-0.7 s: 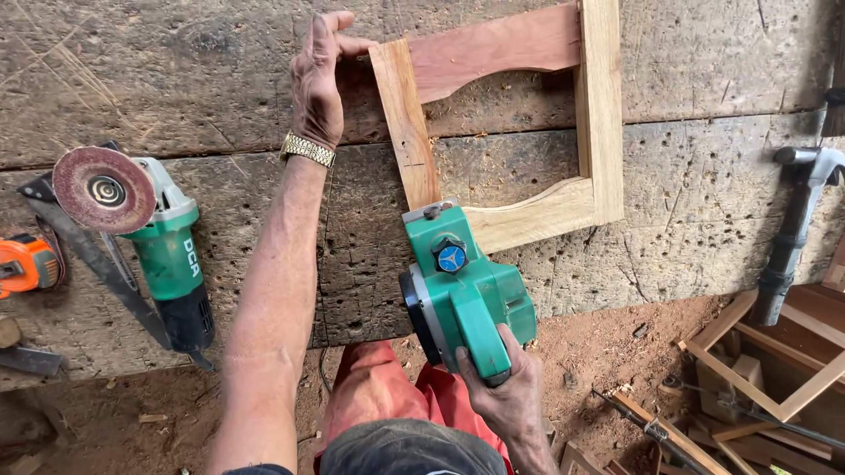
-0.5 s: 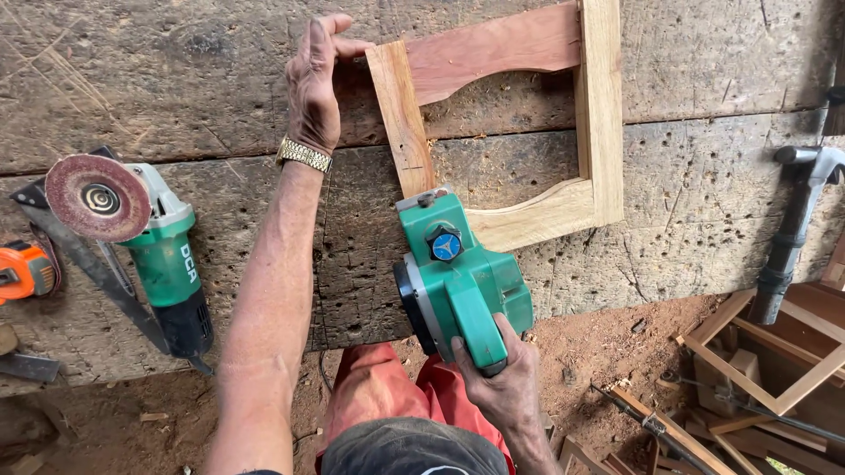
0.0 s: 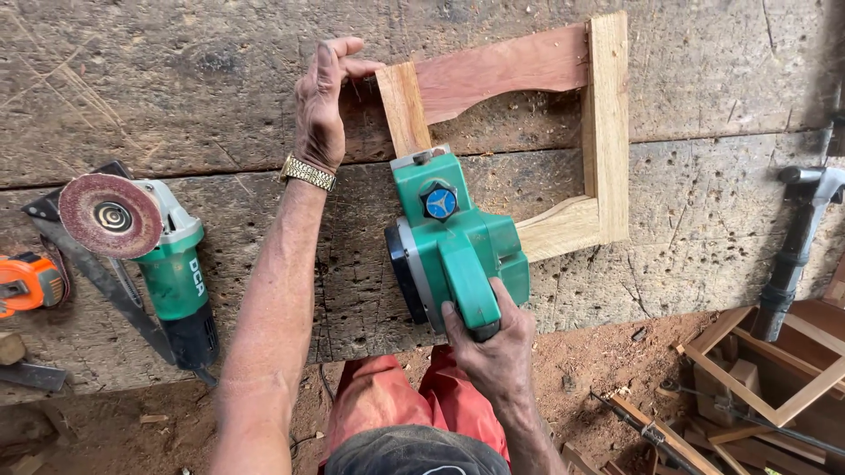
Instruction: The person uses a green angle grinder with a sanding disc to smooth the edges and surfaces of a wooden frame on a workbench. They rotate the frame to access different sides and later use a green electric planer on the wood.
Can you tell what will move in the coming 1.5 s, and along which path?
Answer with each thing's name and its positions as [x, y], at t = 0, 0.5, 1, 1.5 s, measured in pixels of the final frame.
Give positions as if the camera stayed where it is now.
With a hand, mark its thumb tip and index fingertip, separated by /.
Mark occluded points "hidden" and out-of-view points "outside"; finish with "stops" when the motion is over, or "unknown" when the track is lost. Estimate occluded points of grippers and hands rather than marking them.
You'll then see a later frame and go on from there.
green electric planer: [457, 243] [447, 197] [442, 187] [450, 179]
left hand: [320, 49]/[358, 43] [322, 60]/[358, 50] [518, 407]/[532, 373] [551, 296]/[561, 259]
right hand: [446, 305]/[467, 306] [437, 257]/[456, 250] [427, 243]/[449, 231] [436, 225]/[460, 210]

